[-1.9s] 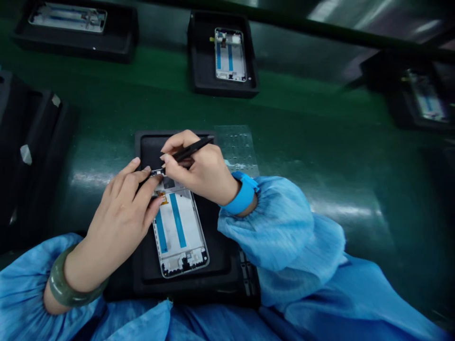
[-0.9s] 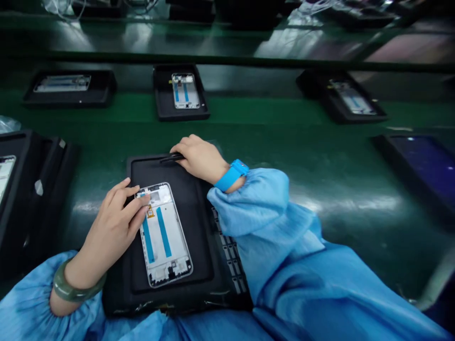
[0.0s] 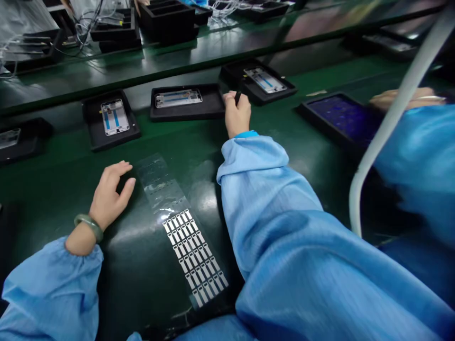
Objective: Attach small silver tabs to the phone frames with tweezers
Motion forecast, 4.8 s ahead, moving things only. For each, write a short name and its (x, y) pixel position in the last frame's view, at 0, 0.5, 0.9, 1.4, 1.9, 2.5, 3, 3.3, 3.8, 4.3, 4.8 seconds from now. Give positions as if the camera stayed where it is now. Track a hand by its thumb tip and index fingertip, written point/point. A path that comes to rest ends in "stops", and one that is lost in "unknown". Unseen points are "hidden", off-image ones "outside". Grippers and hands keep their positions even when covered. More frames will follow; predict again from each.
black tweezers: (238, 96) (226, 113) (210, 213) (210, 211) (224, 208) (227, 196) (227, 195) (227, 204) (221, 214) (216, 216) (227, 209)
black tray with phone frame: (186, 101) (209, 105) stops
clear sheet of silver tabs: (183, 237) (193, 227) (197, 224) (187, 218) (199, 211) (201, 214) (205, 215) (207, 217) (210, 224) (215, 225) (216, 213)
left hand: (133, 183)/(132, 169) (200, 250)/(189, 208) (196, 227)/(189, 198) (190, 212)/(191, 206) (190, 209)/(188, 206) (190, 207)/(189, 202) (192, 204)/(191, 200) (194, 205)/(194, 204) (200, 210)/(193, 198) (207, 217)/(202, 204) (204, 212)/(196, 182)
right hand: (231, 98)/(225, 98) (223, 120)/(217, 114) (206, 212)/(195, 200) (203, 211)/(196, 194) (205, 209)/(203, 205) (207, 200)/(210, 206) (208, 200)/(202, 204) (210, 205)/(200, 206) (209, 211)/(193, 203) (210, 215)/(195, 186) (217, 205)/(203, 181)

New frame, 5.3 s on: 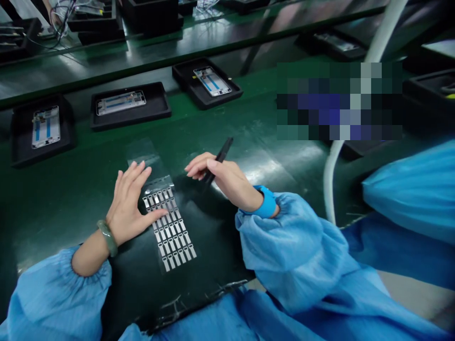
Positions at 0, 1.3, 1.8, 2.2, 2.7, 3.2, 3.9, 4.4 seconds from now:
black tweezers: (218, 160) (185, 170) (196, 162) (195, 168) (200, 161) (195, 159) (194, 158) (140, 183)
black tray with phone frame: (43, 130) (43, 130) (43, 130) (43, 130) (43, 130) outside (79, 246) (111, 267)
clear sheet of silver tabs: (163, 210) (173, 208) stops
small silver tab: hidden hidden (173, 178) (167, 182) (173, 178) (172, 177) (164, 166) (109, 208)
right hand: (205, 160)/(191, 175) (169, 176)/(177, 177) (181, 160)/(185, 162) (172, 173)/(177, 168) (182, 162)/(184, 161) (179, 160)/(182, 162) (180, 160)/(180, 156) (117, 197)/(132, 184)

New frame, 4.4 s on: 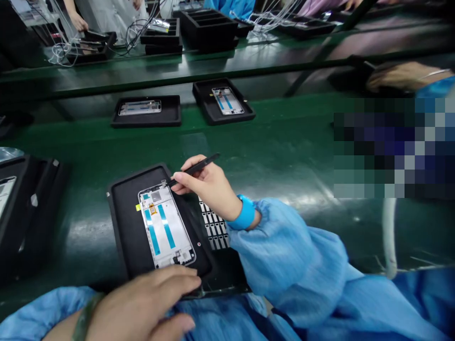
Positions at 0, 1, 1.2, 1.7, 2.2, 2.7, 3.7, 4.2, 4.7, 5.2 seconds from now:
black tweezers: (193, 169) (174, 173) (173, 174) (172, 176) (178, 165) (169, 176) (171, 180) (170, 182) (162, 181) (160, 175)
small silver tab: (164, 183) (152, 190) (152, 190) (152, 191) hidden hidden hidden hidden hidden hidden
left hand: (183, 309)/(202, 273) (145, 210)/(148, 201) (146, 210)/(148, 201) (147, 210)/(155, 198) (148, 209)/(156, 197) stops
right hand: (174, 175)/(184, 169) (156, 181)/(165, 178) (155, 181)/(165, 178) (157, 183)/(164, 180) (159, 171)/(167, 167) (158, 181)/(159, 178) (158, 185)/(157, 183) (157, 187)/(156, 184) (153, 185)/(151, 185) (151, 182)/(150, 180)

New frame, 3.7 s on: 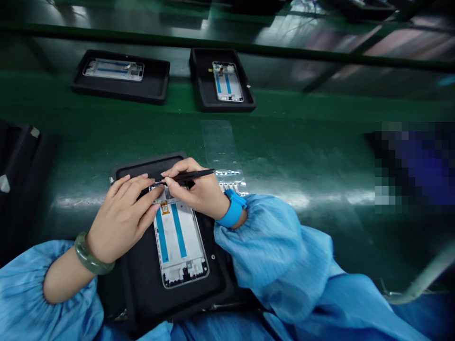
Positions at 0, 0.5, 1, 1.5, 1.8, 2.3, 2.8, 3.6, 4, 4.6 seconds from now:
black tweezers: (186, 176) (184, 179) (175, 177) (173, 168) (178, 165) (180, 168) (185, 163) (182, 154) (211, 147) (192, 157)
black tray with phone frame: (174, 240) (174, 240) (174, 240) (174, 240) (174, 240) (174, 240) (174, 240) (170, 240) (169, 218) (170, 223)
right hand: (168, 180)/(169, 178) (167, 182)/(167, 179) (162, 179)/(160, 179) (161, 175)/(160, 174) (164, 172)/(165, 172) (166, 174)/(166, 173) (167, 172)/(170, 169) (180, 159)/(179, 154) (207, 149)/(206, 145) (197, 159)/(189, 150)

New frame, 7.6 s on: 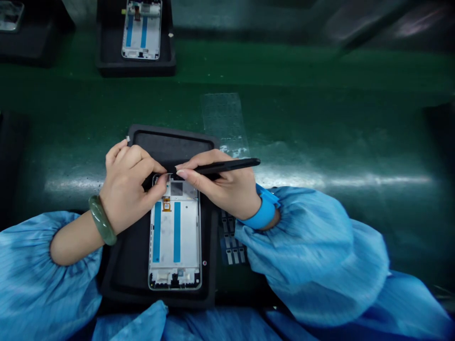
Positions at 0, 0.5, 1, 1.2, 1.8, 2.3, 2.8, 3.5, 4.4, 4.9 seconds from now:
black tweezers: (215, 168) (217, 168) (223, 165) (222, 162) (207, 150) (201, 159) (201, 158) (201, 156) (197, 168) (245, 119)
left hand: (164, 175)/(163, 175) (164, 175)/(162, 175) (164, 174)/(161, 176) (164, 175)/(161, 175) (166, 186)/(161, 170) (167, 185)/(161, 171) stops
right hand: (179, 173)/(182, 170) (179, 174)/(182, 169) (185, 169)/(190, 165) (185, 166)/(190, 163) (175, 162)/(181, 149) (174, 162)/(176, 161) (172, 165)/(174, 164) (169, 165)/(172, 163) (173, 169)/(173, 169) (217, 126)/(208, 124)

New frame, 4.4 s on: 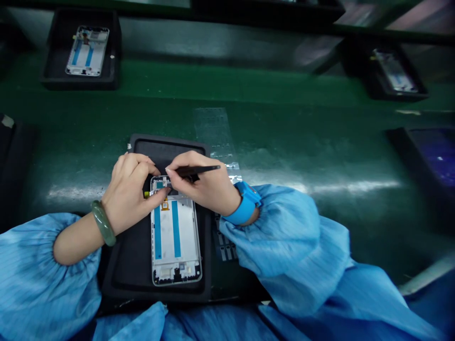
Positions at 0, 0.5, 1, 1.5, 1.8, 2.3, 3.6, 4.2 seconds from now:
black tweezers: (192, 170) (230, 129) (243, 92) (276, 85) (289, 135) (257, 170) (255, 184) (224, 154)
black tray with phone frame: (163, 220) (163, 220) (175, 146) (200, 19) stops
black tray with phone frame: (82, 49) (82, 49) (82, 49) (61, 44) (73, 54) (145, 188) (160, 238) (160, 238)
small silver tab: hidden hidden hidden hidden hidden (224, 184) (194, 197) (174, 173)
left hand: (162, 186)/(157, 176) (164, 186)/(156, 174) (94, 117)/(90, 104) (82, 85)/(75, 79) (90, 93)/(90, 90) (161, 234)/(168, 219) (195, 205)/(190, 208) (160, 204)/(159, 182)
right hand: (171, 171)/(171, 171) (208, 134)/(201, 133) (229, 96)/(230, 103) (267, 73)/(247, 85) (288, 120)/(261, 133) (235, 170)/(242, 171) (222, 189)/(231, 182) (194, 157)/(201, 157)

